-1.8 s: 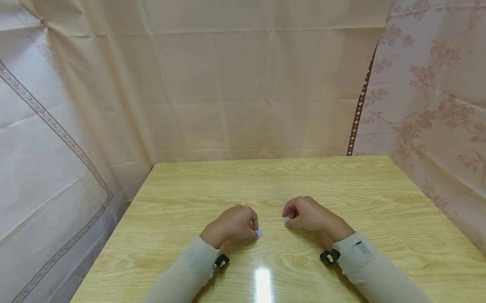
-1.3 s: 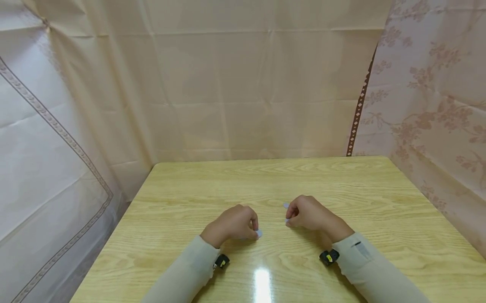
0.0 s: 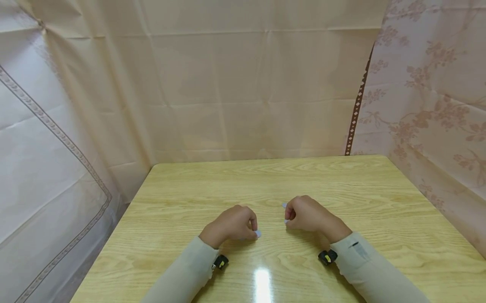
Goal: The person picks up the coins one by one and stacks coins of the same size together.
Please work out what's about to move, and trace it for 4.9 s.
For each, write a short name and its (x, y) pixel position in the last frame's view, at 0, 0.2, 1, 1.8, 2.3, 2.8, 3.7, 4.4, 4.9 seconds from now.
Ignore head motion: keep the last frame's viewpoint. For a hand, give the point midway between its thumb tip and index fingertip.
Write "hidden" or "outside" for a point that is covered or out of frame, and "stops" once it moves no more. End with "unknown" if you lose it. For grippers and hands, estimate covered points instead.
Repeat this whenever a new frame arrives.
small silver coin: (287, 222) (286, 222) (281, 231) (278, 236) stops
left hand: (256, 236) (257, 236) (256, 236) (256, 235) (256, 235) (257, 235) (263, 228) (275, 207) (277, 201)
right hand: (288, 222) (287, 223) (283, 231) (280, 236) stops

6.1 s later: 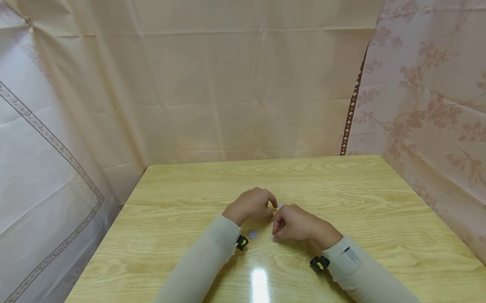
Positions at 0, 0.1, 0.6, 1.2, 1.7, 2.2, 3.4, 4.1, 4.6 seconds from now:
small silver coin: (281, 206) (281, 206) (281, 206) (281, 206) (281, 207) (281, 208) (271, 210) (267, 219) (275, 228)
left hand: (275, 211) (276, 214) (276, 211) (279, 206) (281, 206) (283, 209) (271, 211) (266, 219) (276, 231)

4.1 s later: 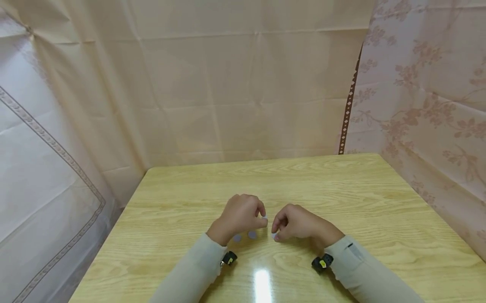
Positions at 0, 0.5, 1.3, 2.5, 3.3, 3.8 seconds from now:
small silver coin: (265, 218) (273, 227) (274, 232) stops
left hand: (264, 219) (275, 231) (273, 236) stops

